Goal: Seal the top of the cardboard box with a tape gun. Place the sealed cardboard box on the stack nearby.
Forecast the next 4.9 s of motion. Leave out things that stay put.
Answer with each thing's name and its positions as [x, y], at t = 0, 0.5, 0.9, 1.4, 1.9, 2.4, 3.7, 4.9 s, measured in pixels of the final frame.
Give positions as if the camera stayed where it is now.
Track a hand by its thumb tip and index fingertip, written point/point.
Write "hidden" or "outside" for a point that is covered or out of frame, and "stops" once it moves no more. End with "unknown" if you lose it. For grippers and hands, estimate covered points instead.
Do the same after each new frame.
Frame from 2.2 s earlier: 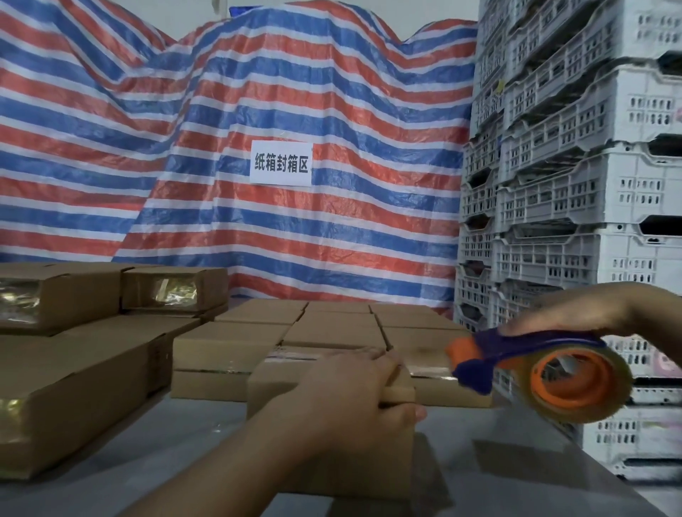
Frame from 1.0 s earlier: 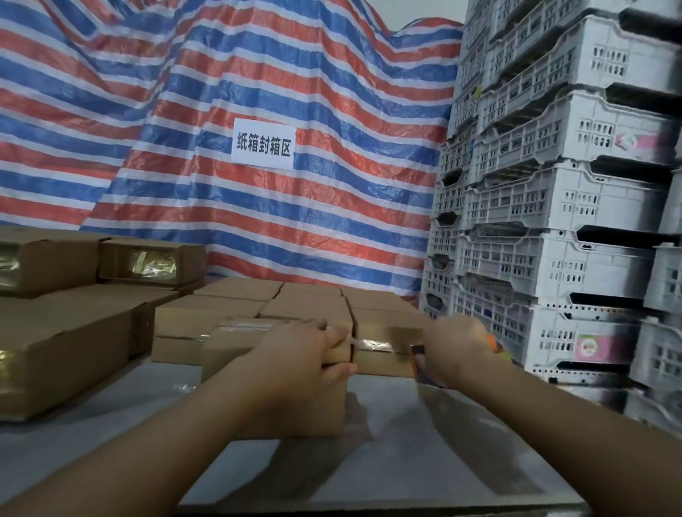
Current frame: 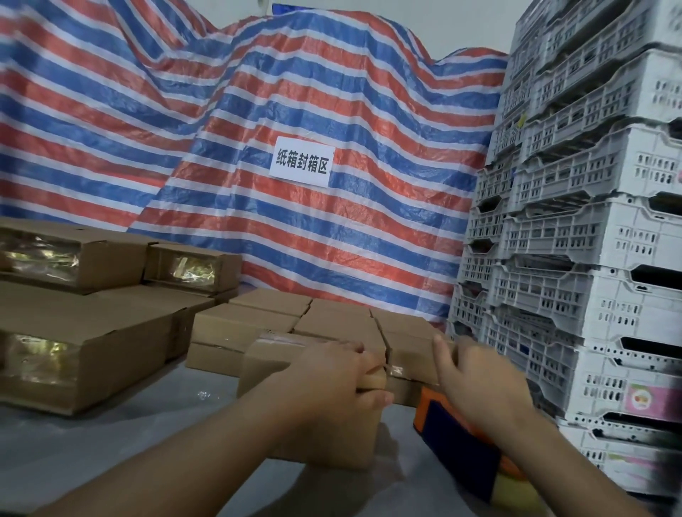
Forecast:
small brown cardboard box: [311, 405] [308, 404] [308, 405] [308, 403] [308, 401] [310, 402] [286, 277] [285, 280]
left hand: [393, 392]/[386, 357] [393, 390]/[387, 350] [392, 387]/[385, 349] [383, 352]/[385, 325] [251, 317]/[257, 324] [268, 374]/[267, 360] [272, 256]/[266, 259] [263, 203]/[258, 224]
right hand: [434, 334]/[456, 376] [396, 362]/[391, 364] [373, 389]/[367, 386] [389, 334]/[359, 342] [374, 343]/[365, 379] [334, 401]/[357, 366] [302, 263]/[302, 277] [309, 233]/[307, 239]

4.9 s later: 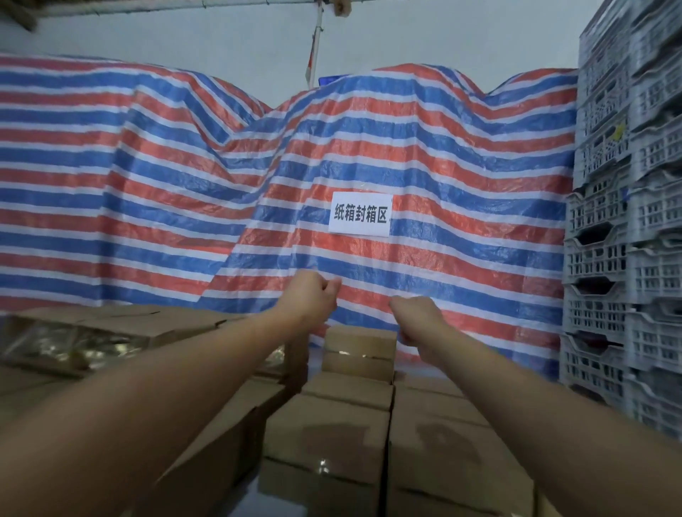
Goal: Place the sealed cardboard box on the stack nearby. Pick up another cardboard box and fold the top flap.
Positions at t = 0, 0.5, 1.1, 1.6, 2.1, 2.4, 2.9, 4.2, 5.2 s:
small brown cardboard box: [139, 339] [139, 339] [139, 339] [139, 339] [161, 353] [159, 354] [181, 328] outside outside

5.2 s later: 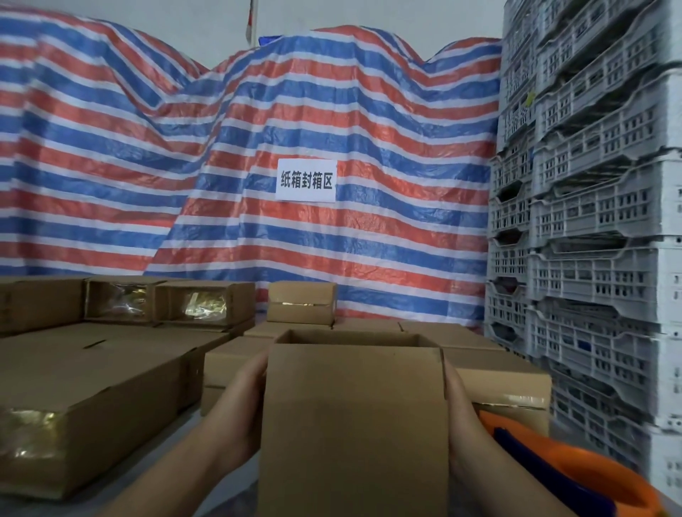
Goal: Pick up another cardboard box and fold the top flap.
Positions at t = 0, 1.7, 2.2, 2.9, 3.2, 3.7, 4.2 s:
left hand: [288, 350]/[319, 363] [285, 334]/[297, 326] [286, 376]/[298, 370] [295, 369]/[313, 380] [293, 351]/[319, 368] [282, 332]/[321, 354] [306, 346]/[321, 356]
right hand: [427, 345]/[404, 378] [417, 353]/[405, 387] [415, 348]/[399, 379] [422, 338]/[393, 370] [429, 329]/[384, 365] [403, 365]/[391, 386] [412, 365]/[406, 385]

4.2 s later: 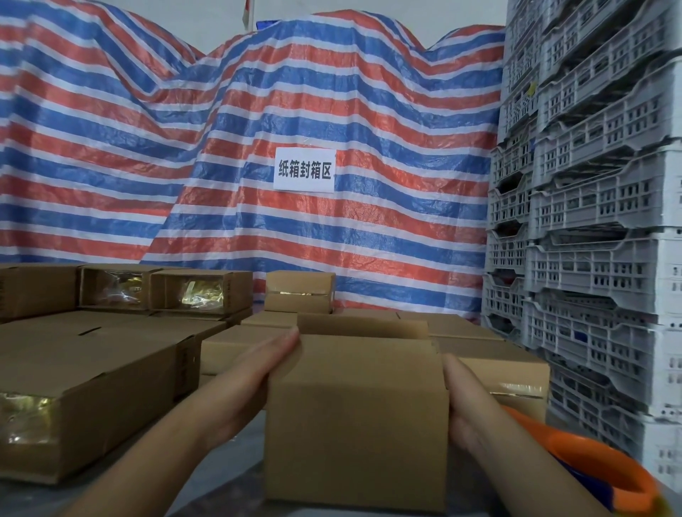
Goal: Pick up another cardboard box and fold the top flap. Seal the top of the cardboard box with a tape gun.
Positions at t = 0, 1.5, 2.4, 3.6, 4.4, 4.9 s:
orange and blue tape gun: [578, 467] [578, 467] [578, 467] [536, 462] [437, 296] [373, 304]
small brown cardboard box: [357, 418] [356, 428] [355, 434] [354, 438] [352, 434] [353, 419]
left hand: [304, 332]/[320, 343] [297, 352]/[308, 339] [403, 392]/[373, 357] [402, 390]/[371, 357] [366, 332]/[372, 360] [286, 259]/[339, 306]
right hand: [411, 353]/[405, 372] [401, 357]/[388, 353] [393, 359]/[386, 358] [491, 431]/[513, 408] [456, 249]/[437, 274] [375, 250]/[369, 284]

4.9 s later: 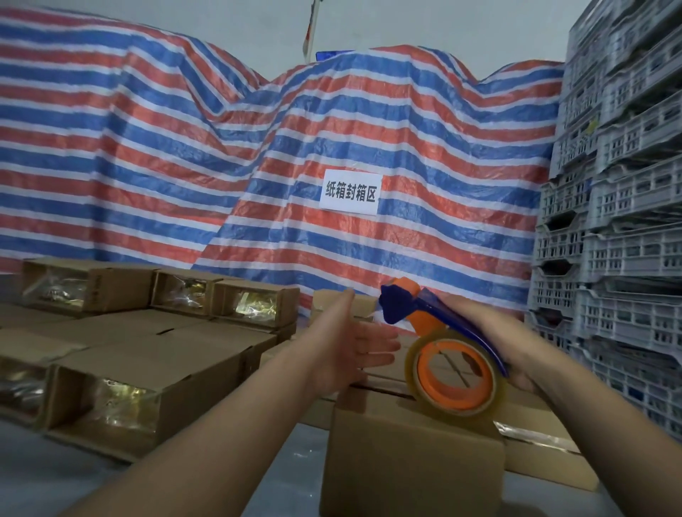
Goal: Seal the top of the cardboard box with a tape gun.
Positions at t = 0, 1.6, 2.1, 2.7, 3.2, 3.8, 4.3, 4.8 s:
orange and blue tape gun: [445, 350] [456, 366] [449, 370] [452, 369] [453, 374] [556, 410] [631, 418] [638, 458]
small brown cardboard box: [413, 453] [413, 453] [413, 453] [413, 453] [413, 453] [419, 465] stops
left hand: [356, 292]/[400, 340] [314, 353]/[326, 364] [325, 397]/[328, 410] [318, 387]/[320, 416] [363, 373]/[355, 394] [405, 352]/[389, 352] [464, 439]/[431, 396] [532, 463]/[494, 404]
right hand: [439, 293]/[428, 322] [429, 321]/[430, 338] [413, 320]/[416, 340] [412, 319]/[415, 338] [417, 324]/[425, 345] [488, 353]/[510, 381] [544, 361]/[564, 392] [542, 389]/[560, 414]

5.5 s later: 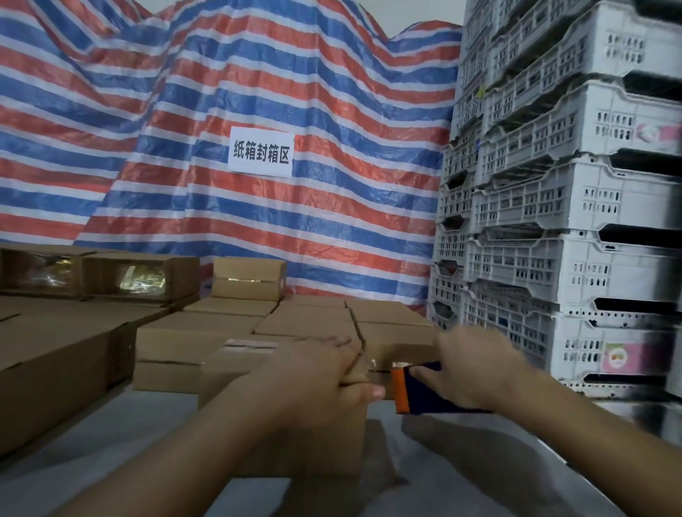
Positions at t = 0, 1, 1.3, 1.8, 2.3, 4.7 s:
orange and blue tape gun: [442, 390] [456, 438] [456, 438] [456, 438] [456, 438] hidden
small brown cardboard box: [286, 410] [284, 409] [284, 408] [287, 409] [283, 411] [319, 277]
left hand: [383, 389]/[364, 336] [387, 393]/[368, 339] [381, 397]/[361, 322] [239, 334]/[246, 302] [241, 345]/[242, 319] [305, 250]/[296, 253]
right hand: [405, 361]/[431, 356] [347, 273]/[335, 284] [351, 328]/[335, 339] [370, 343]/[357, 330] [370, 406]/[352, 337] [335, 266]/[337, 280]

